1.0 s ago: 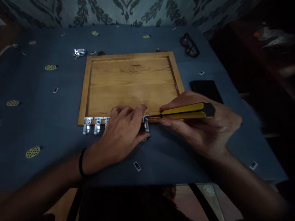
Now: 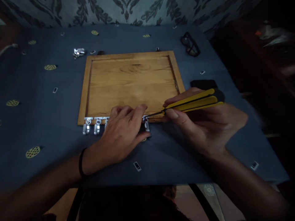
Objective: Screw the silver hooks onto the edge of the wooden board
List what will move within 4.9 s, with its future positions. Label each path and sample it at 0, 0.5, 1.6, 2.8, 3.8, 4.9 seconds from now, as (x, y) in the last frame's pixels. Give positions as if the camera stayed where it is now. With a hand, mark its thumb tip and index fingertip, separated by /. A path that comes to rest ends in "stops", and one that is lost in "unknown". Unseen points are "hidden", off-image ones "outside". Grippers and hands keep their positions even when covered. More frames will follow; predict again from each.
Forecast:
yellow and black screwdriver: (184, 106) (181, 109) (191, 104) (182, 111) (208, 103) (181, 109)
right hand: (160, 109)/(165, 118) (155, 114)/(162, 118) (165, 105)/(170, 116) (160, 119)/(158, 117) (179, 103)/(172, 112) (159, 112)/(156, 113)

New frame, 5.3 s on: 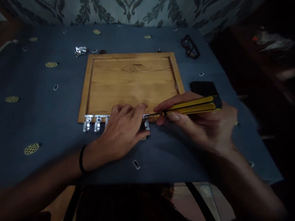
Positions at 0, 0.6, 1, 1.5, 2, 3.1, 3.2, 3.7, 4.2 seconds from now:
yellow and black screwdriver: (183, 109) (210, 97) (190, 99) (189, 92) (190, 89) (157, 90) (156, 90) (154, 90) (151, 90)
left hand: (146, 130)/(146, 110) (146, 130)/(146, 110) (146, 128)/(146, 106) (108, 94)/(103, 77) (68, 77)/(61, 74) (57, 79)/(55, 75) (57, 79)/(55, 75) (61, 80)/(60, 75) (70, 81)/(66, 77)
right hand: (160, 114)/(161, 123) (191, 92)/(179, 97) (173, 97)/(167, 101) (190, 82)/(169, 94) (195, 75)/(180, 82) (168, 80)/(168, 81) (167, 82)/(169, 81) (163, 88)/(164, 82) (161, 91)/(163, 86)

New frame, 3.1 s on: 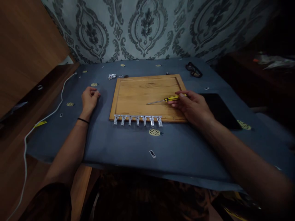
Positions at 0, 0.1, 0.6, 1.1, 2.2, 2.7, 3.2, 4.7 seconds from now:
yellow and black screwdriver: (168, 99) (167, 100) (165, 100) (163, 98) (160, 102) (160, 102) (159, 102) (168, 95)
silver metal hook: hidden hidden hidden hidden (111, 78) (110, 80) (108, 81) (143, 88)
left hand: (97, 92)/(96, 90) (98, 92)/(97, 90) (100, 93)/(99, 90) (104, 94)/(101, 92) (110, 80)/(107, 77) (109, 81)/(106, 78) (108, 84)/(106, 81) (138, 88)/(135, 88)
right hand: (176, 93)/(176, 93) (175, 94)/(176, 93) (172, 98)/(173, 94) (170, 98)/(171, 95) (168, 104)/(165, 103) (168, 104)/(164, 103) (168, 104)/(165, 103) (173, 99)/(174, 102)

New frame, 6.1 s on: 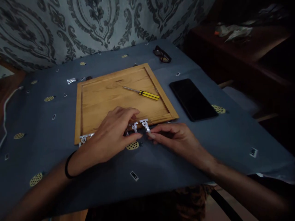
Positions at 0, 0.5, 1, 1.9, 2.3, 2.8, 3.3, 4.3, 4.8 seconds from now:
left hand: (137, 132)/(139, 116) (142, 138)/(142, 111) (144, 138)/(145, 113) (145, 133)/(145, 115) (144, 132)/(144, 115) (140, 133)/(144, 112) (138, 133)/(143, 113) (142, 133)/(144, 112) (143, 135)/(143, 112)
right hand: (145, 135)/(148, 138) (146, 133)/(146, 138) (145, 134)/(146, 139) (145, 133)/(146, 140) (146, 133)/(146, 140) (150, 135)/(144, 139) (150, 134)/(142, 137) (155, 131)/(145, 126) (151, 131)/(143, 128)

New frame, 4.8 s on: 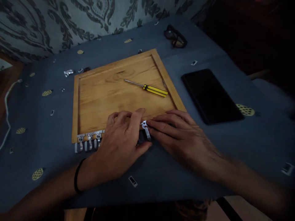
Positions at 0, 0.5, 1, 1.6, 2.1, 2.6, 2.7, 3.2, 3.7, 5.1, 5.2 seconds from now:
small silver screw: hidden hidden hidden hidden hidden hidden hidden hidden hidden (100, 109) (111, 114)
left hand: (145, 137)/(146, 112) (112, 120)/(105, 102) (138, 143)/(137, 118) (130, 135)/(122, 105) (48, 99)/(44, 96) (53, 101)/(51, 100) (50, 98)/(52, 97) (57, 97)/(54, 94) (68, 91)/(63, 88) (101, 111)/(102, 104) (113, 118)/(111, 112)
right hand: (154, 135)/(144, 130) (153, 134)/(144, 132) (151, 134)/(144, 132) (151, 134)/(144, 133) (150, 136)/(144, 133) (148, 135)/(140, 132) (149, 136)/(140, 132) (149, 139)/(140, 131) (149, 135)/(142, 132) stops

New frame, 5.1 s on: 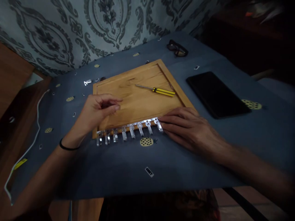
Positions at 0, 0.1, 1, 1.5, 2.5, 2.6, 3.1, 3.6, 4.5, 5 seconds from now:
small silver screw: (120, 107) (131, 110) (160, 117) (160, 115) (160, 117) (160, 118) (159, 117) (160, 118) (159, 119) (158, 116)
left hand: (121, 108)/(121, 103) (132, 113)/(130, 108) (159, 116)/(160, 120) (159, 115)/(163, 115) (160, 118)/(167, 109) (160, 119)/(167, 110) (158, 118)/(163, 108) (159, 118)/(163, 112) (154, 116)/(159, 118) (154, 114)/(160, 111)

